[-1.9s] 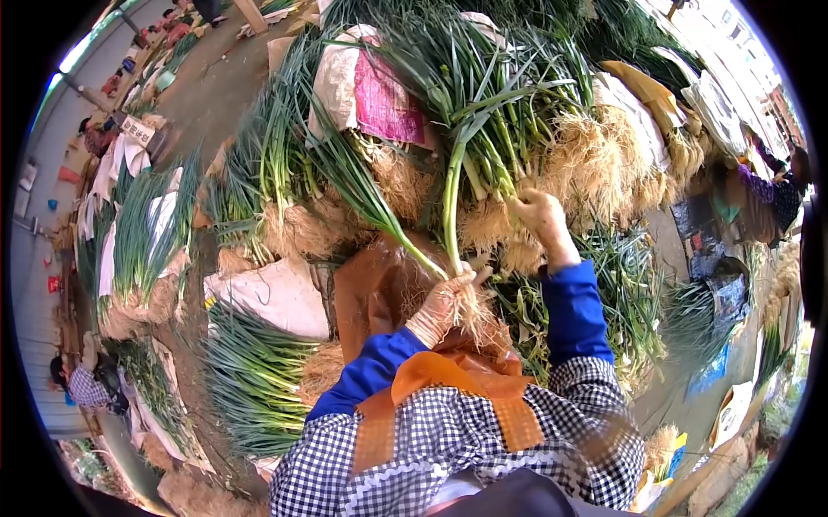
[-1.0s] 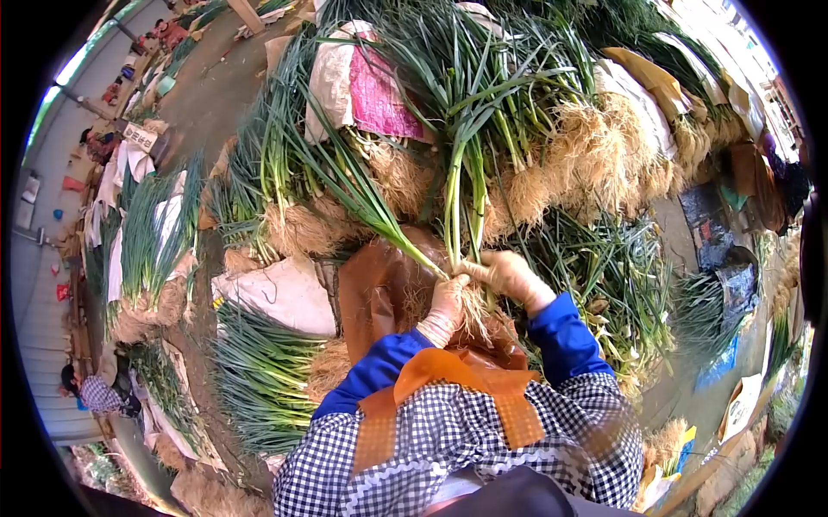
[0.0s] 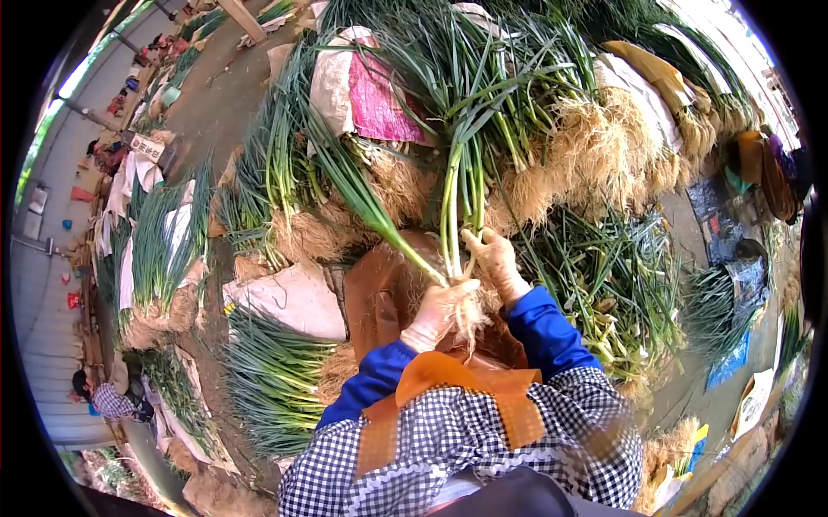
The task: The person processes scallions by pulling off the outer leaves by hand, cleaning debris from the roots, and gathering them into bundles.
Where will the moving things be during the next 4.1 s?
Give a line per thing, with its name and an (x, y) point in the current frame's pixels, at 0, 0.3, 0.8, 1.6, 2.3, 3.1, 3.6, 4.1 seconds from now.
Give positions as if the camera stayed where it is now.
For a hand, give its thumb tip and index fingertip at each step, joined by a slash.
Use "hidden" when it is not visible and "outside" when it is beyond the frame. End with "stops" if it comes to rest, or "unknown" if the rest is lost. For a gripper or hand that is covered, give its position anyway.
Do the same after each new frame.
bunch of scallions: (457, 194) (460, 195) (457, 198) (451, 193) (454, 196) (448, 193) (439, 194) (424, 185)
single scallion: hidden hidden hidden (479, 167) (474, 193) hidden hidden hidden
left hand: (472, 286)/(473, 281) (464, 283)/(471, 281) (450, 282)/(460, 280) (445, 277)/(460, 271) (456, 276)/(467, 275) (440, 268)/(458, 269) (417, 272)/(440, 269) (428, 278)/(440, 256)
right hand: (465, 235)/(473, 242) (490, 212)/(464, 223) (479, 222)/(452, 229) (522, 295)/(529, 284) (469, 238)/(465, 244) (469, 226)/(439, 233) (459, 271)/(473, 268) (477, 191)/(484, 181)

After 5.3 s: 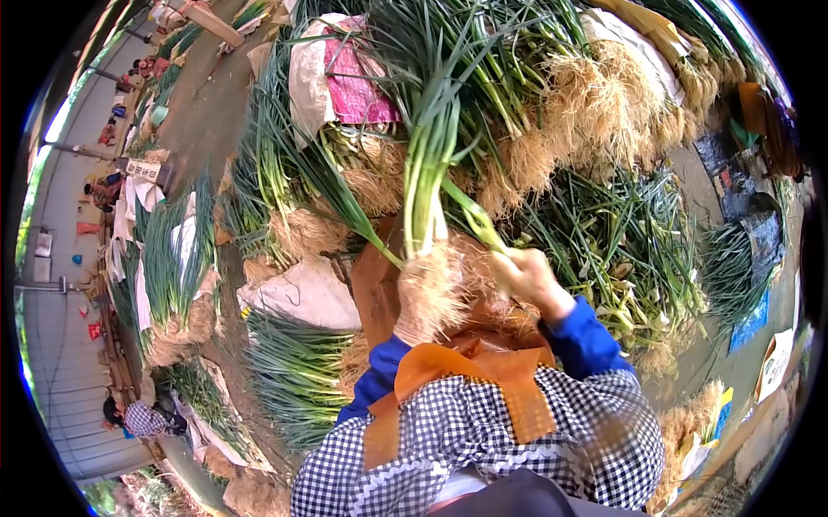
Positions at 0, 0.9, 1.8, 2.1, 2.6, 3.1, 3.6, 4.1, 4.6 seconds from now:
bunch of scallions: (426, 174) (421, 171) (409, 166) (409, 170) (408, 176) (411, 178) (421, 178) (418, 174) (411, 182)
left hand: (429, 270)/(443, 253) (411, 261)/(432, 245) (392, 253)/(414, 236) (403, 264)/(423, 245) (403, 261)/(420, 246) (404, 265)/(424, 244) (425, 265)/(436, 257) (416, 262)/(429, 246) (412, 272)/(428, 261)
right hand: (494, 259)/(488, 266) (451, 235)/(462, 237) (479, 239)/(490, 235) (420, 207)/(412, 207) (488, 322)/(493, 321) (429, 211)/(419, 218) (442, 252)/(449, 244) (451, 196)/(459, 182) (504, 263)/(509, 249)

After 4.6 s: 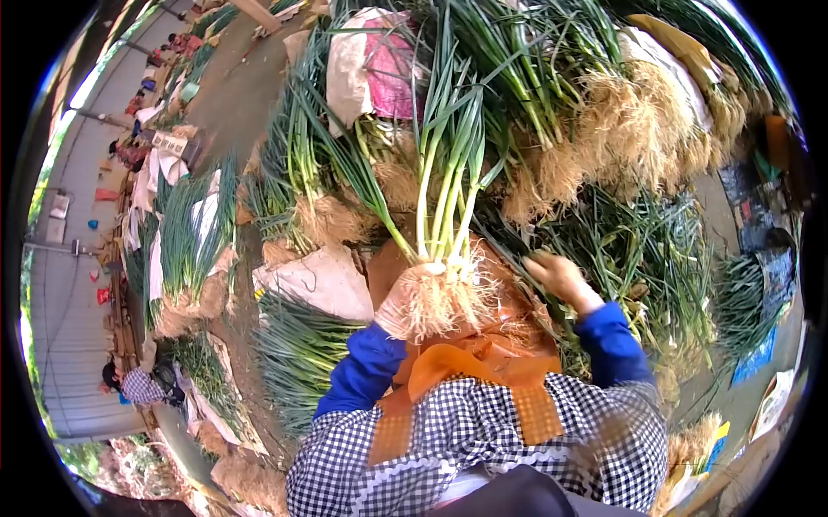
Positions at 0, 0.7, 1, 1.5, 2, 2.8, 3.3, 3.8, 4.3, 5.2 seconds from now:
bunch of scallions: (445, 181) (404, 196) (454, 204) (461, 210) (459, 212) (445, 181) (453, 182) (454, 183) (450, 183) (418, 169)
scallion outer leaf: hidden hidden hidden hidden hidden hidden hidden (492, 164) (597, 235) hidden
left hand: (437, 269)/(453, 260) (411, 284)/(421, 270) (460, 293)/(471, 281) (480, 296)/(483, 281) (480, 295)/(482, 275) (456, 280)/(484, 271) (479, 275)/(500, 260) (486, 281)/(497, 271) (470, 271)/(485, 262) (445, 265)/(459, 241)
right hand: (526, 270)/(532, 257) (527, 219)/(521, 229) (504, 230)/(511, 230) (508, 295)/(513, 291) (489, 348)/(511, 346) (511, 239)/(501, 235) (496, 197)/(496, 207) (482, 195)/(495, 188) (600, 278)/(604, 287) (512, 160)/(528, 158)

